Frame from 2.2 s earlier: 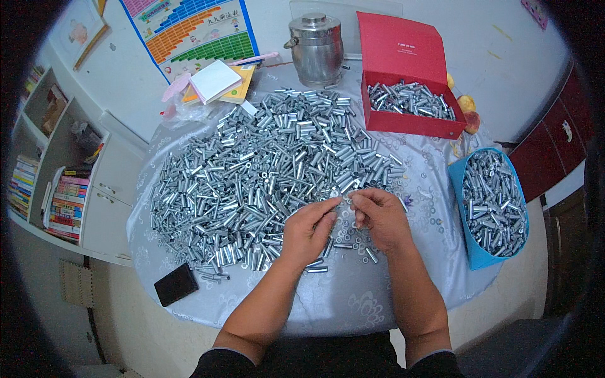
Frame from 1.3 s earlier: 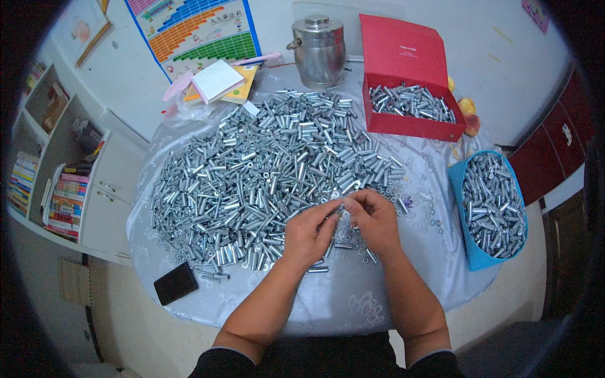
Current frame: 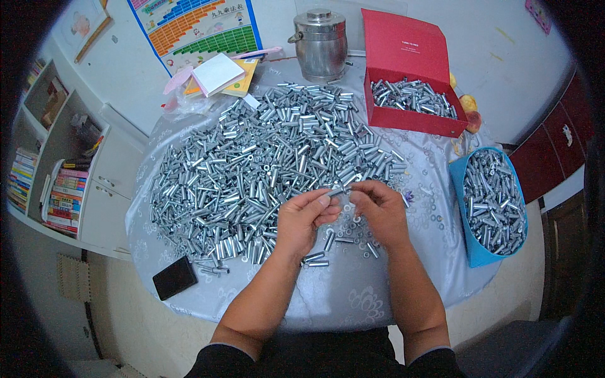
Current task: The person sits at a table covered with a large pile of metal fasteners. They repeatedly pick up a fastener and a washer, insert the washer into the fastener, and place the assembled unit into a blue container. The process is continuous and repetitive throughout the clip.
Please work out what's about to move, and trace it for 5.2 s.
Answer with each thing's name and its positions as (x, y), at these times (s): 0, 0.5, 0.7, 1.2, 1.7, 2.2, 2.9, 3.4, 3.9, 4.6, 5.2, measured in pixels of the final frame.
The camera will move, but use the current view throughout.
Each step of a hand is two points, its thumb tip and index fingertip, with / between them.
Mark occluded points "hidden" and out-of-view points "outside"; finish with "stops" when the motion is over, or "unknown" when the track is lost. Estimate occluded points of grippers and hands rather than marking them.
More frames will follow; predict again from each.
silver expansion bolt with sleeve: (338, 191) (333, 191) (334, 191) (340, 196) (342, 199) (340, 197) (340, 197) (340, 199) (340, 199) (391, 222) (459, 238)
small hex nut: hidden hidden (346, 223) (356, 191) (354, 197) (352, 195) (353, 195) (351, 197) (350, 199) (404, 228) (468, 242)
left hand: (324, 199)/(329, 191) (322, 198)/(326, 191) (321, 198)/(326, 191) (327, 202)/(331, 195) (328, 204)/(332, 198) (325, 202)/(329, 196) (326, 202)/(330, 197) (326, 202)/(330, 197) (326, 203)/(330, 196) (375, 220)/(379, 214) (448, 238)/(450, 229)
right hand: (353, 195)/(352, 193) (350, 224)/(353, 220) (351, 227)/(350, 221) (356, 199)/(360, 192) (355, 202)/(357, 199) (356, 194)/(354, 199) (358, 194)/(356, 204) (357, 192)/(353, 202) (355, 196)/(352, 197) (397, 235)/(400, 222) (465, 247)/(467, 236)

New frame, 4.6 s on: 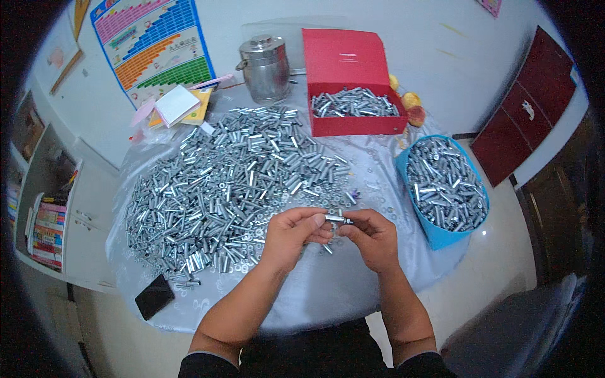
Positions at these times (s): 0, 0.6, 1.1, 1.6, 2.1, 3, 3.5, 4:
silver expansion bolt with sleeve: (336, 218) (408, 222) (412, 225) (420, 210) hidden hidden hidden hidden
small hex nut: (349, 221) (419, 225) (422, 228) (430, 212) hidden hidden hidden hidden
left hand: (319, 218)/(324, 213) (395, 224)/(397, 216) (401, 222)/(403, 220) (408, 209)/(410, 210) (312, 209)/(316, 206) (261, 203)/(264, 194) (269, 202)/(269, 198) (271, 202)/(267, 200)
right hand: (343, 229)/(344, 217) (416, 230)/(417, 219) (417, 235)/(421, 223) (433, 217)/(431, 212) (382, 198)/(384, 191) (301, 202)/(304, 195) stops

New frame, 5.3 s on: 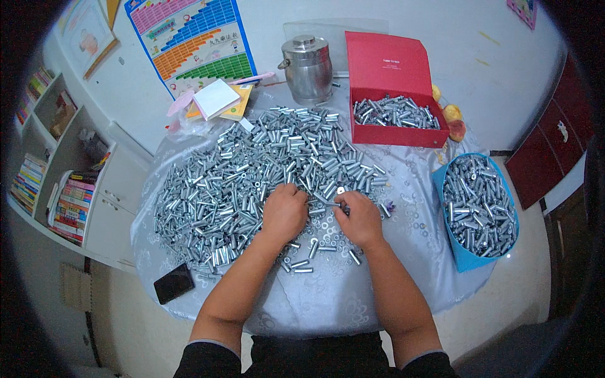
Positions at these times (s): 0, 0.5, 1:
left hand: (304, 206)/(301, 200) (308, 211)/(311, 203) (311, 216)/(313, 210)
right hand: (338, 209)/(341, 202) (334, 210)/(338, 201) (339, 197)/(336, 196)

